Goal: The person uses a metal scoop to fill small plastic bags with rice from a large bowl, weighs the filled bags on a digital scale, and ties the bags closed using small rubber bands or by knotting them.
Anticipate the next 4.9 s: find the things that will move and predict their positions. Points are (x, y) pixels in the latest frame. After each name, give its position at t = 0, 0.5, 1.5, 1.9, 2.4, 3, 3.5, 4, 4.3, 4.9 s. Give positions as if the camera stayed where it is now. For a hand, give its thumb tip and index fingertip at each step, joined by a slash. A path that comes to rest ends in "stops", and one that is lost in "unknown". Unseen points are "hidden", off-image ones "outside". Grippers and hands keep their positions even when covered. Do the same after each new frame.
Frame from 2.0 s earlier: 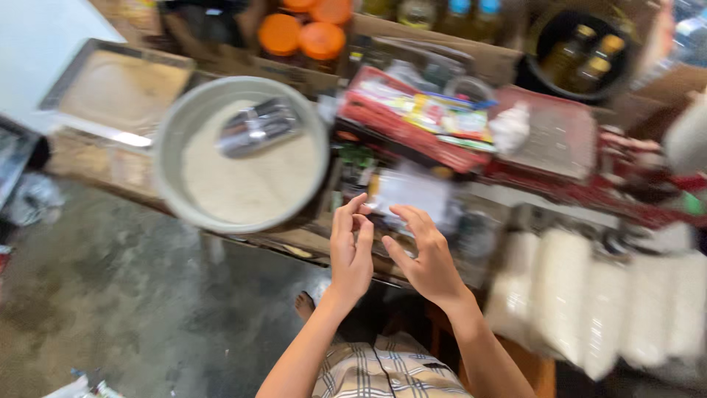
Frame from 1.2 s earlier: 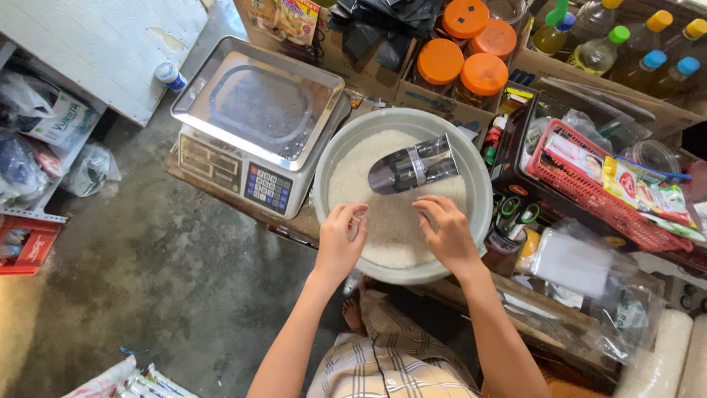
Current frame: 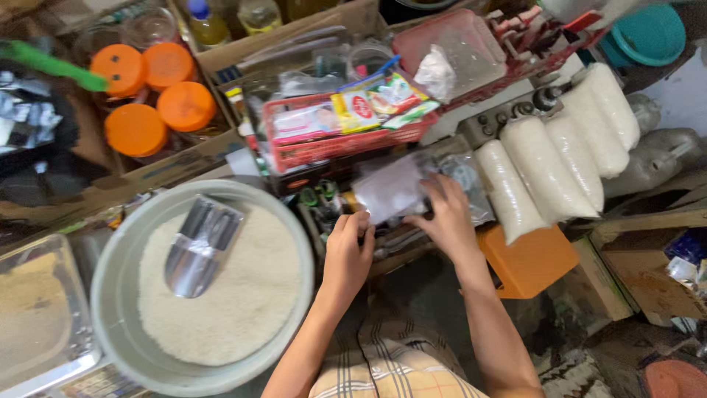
small clear plastic bag: hidden hidden hidden (461, 162) (499, 139) (495, 234) (489, 200) (512, 202) (520, 201) (373, 238)
clear pack of plastic bags: (453, 186) (458, 176) (451, 182) (455, 192) (461, 201) (466, 180) (447, 158) (461, 159) stops
left hand: (371, 228)/(366, 215) (413, 212)/(416, 222) (455, 209)/(442, 170) (449, 194)/(442, 166) (448, 190)/(444, 166) (449, 184)/(440, 165) (436, 206)/(438, 181) (439, 233)/(436, 193) (451, 232)/(435, 192) (378, 304)/(372, 286)
right hand: (408, 217)/(422, 183) (431, 183)/(425, 181) (481, 156)/(449, 169) (466, 157)/(458, 155) (593, 105)/(580, 122) (471, 213)/(479, 207) (465, 169)/(458, 155) (478, 175)/(482, 158) (496, 170)/(488, 161) (360, 200)/(352, 167)

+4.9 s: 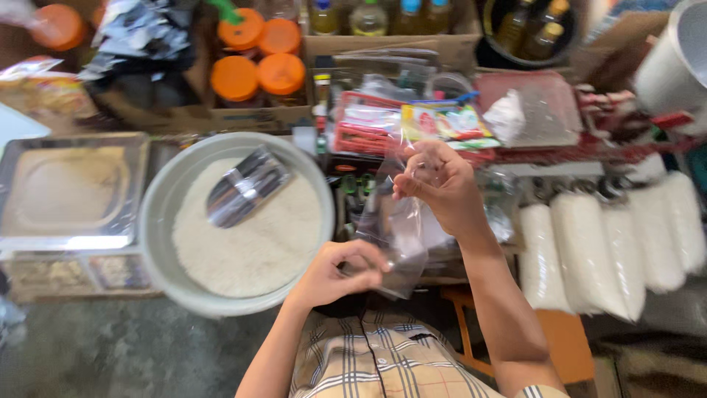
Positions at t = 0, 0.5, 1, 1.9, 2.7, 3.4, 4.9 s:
metal scoop: (249, 188) (249, 188) (249, 188) (249, 188) (249, 188) (249, 188) (279, 187)
small clear plastic bag: (400, 221) (198, 214) (168, 245) (200, 252) (217, 243) (213, 248) (145, 209)
left hand: (380, 280)/(381, 266) (161, 235)/(163, 239) (149, 216)/(131, 194) (177, 211)/(191, 227) (206, 208)/(211, 211) (200, 216)/(208, 218) (130, 197)/(128, 181)
right hand: (403, 181)/(407, 154) (263, 147)/(258, 153) (179, 205)/(186, 206) (203, 209)/(212, 214) (210, 217)/(220, 217) (217, 222)/(215, 220) (258, 209)/(267, 193)

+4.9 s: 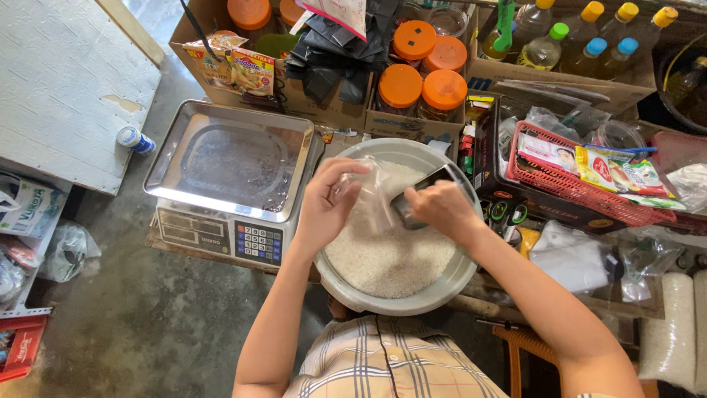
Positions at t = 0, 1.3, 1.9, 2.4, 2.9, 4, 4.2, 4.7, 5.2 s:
metal scoop: (425, 197) (409, 217) (426, 194) (443, 176) (420, 212) (411, 223) (432, 207) (429, 174) (458, 134)
small clear plastic bag: (370, 201) (373, 204) (387, 214) (371, 212) (345, 195) (356, 197) (358, 197) (358, 216) (369, 206)
left hand: (357, 186)/(364, 172) (369, 217)/(384, 186) (388, 221)/(401, 184) (363, 207)/(369, 168) (342, 189)/(355, 142) (352, 172)/(369, 138) (355, 172)/(370, 137) (380, 179)/(404, 148) (377, 182)/(403, 149)
right hand: (407, 214)/(423, 201) (416, 216)/(428, 214) (394, 199)/(411, 189) (428, 189)/(442, 176) (410, 235)/(403, 229) (424, 219)/(426, 218) (447, 201)/(450, 198) (433, 163)/(448, 156) (401, 162)/(409, 154)

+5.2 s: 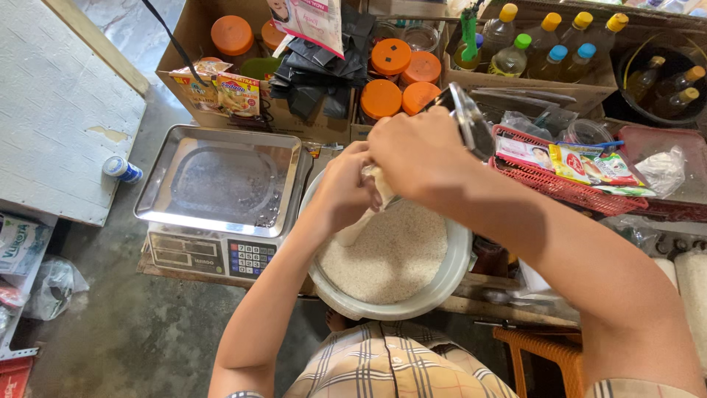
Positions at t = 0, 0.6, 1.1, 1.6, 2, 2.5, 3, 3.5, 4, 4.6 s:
metal scoop: (442, 138) (431, 186) (414, 216) (394, 244) (414, 226) (425, 181) (442, 141) (475, 144) (415, 241) (392, 255)
small clear plastic bag: (362, 210) (352, 197) (361, 197) (364, 207) (361, 208) (371, 219) (369, 212) (367, 204) (349, 204) (350, 205)
left hand: (369, 186)/(391, 155) (339, 175)/(354, 141) (347, 169)/(367, 144) (345, 172)/(362, 147) (348, 171)/(365, 146) (371, 176)/(388, 158) (361, 177)/(376, 157) (344, 178)/(362, 155) (312, 177)/(335, 148) (319, 181)/(342, 150)
right hand: (390, 167)/(398, 159) (419, 198)/(428, 186) (399, 239)/(396, 234) (400, 239)/(408, 236) (421, 216)/(424, 219) (432, 164)/(444, 165) (385, 159)/(393, 156) (430, 160)/(447, 155) (399, 253)/(399, 247) (398, 247)/(405, 242)

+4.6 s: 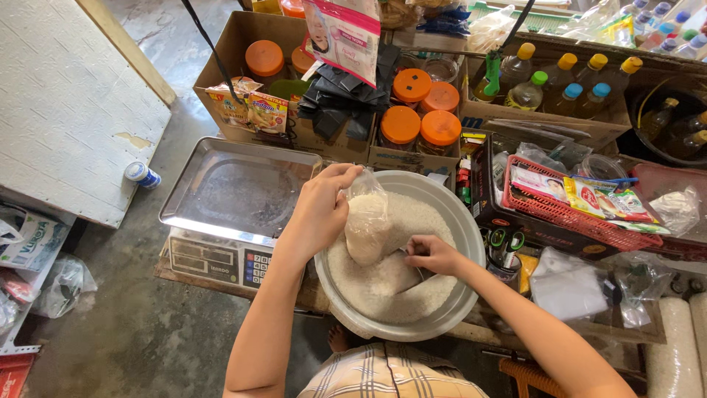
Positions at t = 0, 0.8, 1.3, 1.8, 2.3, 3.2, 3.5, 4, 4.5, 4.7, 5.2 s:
metal scoop: (400, 272) (417, 178) (422, 151) (429, 176) (436, 236) (424, 253) stops
small clear plastic bag: (367, 221) (368, 229) (369, 225) (373, 222) (373, 219) (382, 221) (380, 227) (383, 220) (390, 203) (398, 203) (403, 207)
left hand: (337, 196)/(361, 168) (346, 197)/(369, 169) (346, 196)/(366, 168) (348, 196)/(366, 168) (343, 197)/(362, 168) (354, 200)/(374, 175) (360, 200)/(375, 186) (326, 196)/(338, 197) (368, 208)/(393, 225) (382, 223)/(388, 228) (374, 215)/(397, 234)
right hand: (406, 264)/(413, 260) (417, 165)/(433, 162) (395, 159)/(407, 156) (438, 166)/(452, 166) (435, 227)/(439, 227) (417, 184)/(428, 180) (376, 235)/(392, 204) (381, 198)/(403, 198) (393, 172)/(411, 177) (400, 164)/(424, 173) (408, 173)/(429, 181)

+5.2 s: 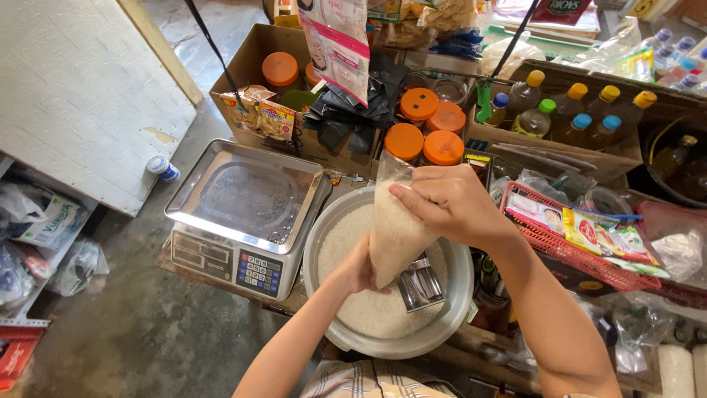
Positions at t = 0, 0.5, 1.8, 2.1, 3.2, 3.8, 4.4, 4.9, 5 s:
small clear plastic bag: (400, 227) (399, 228) (236, 196) (236, 191) (247, 187) (247, 186) (239, 185) (268, 198) (269, 199)
left hand: (375, 233)/(397, 253) (383, 226)/(411, 237) (215, 159)/(212, 166) (215, 169)/(202, 160) (297, 232)/(285, 238) (299, 218)/(284, 222) (275, 211)/(271, 218) (307, 226)/(301, 232) (313, 229)/(307, 236)
right hand: (397, 193)/(419, 203) (397, 195)/(419, 210) (254, 214)/(259, 218) (255, 217)/(261, 217) (303, 221)/(294, 217) (294, 210)/(287, 207) (293, 201)/(286, 197) (331, 218)/(323, 208) (336, 218)/(327, 208)

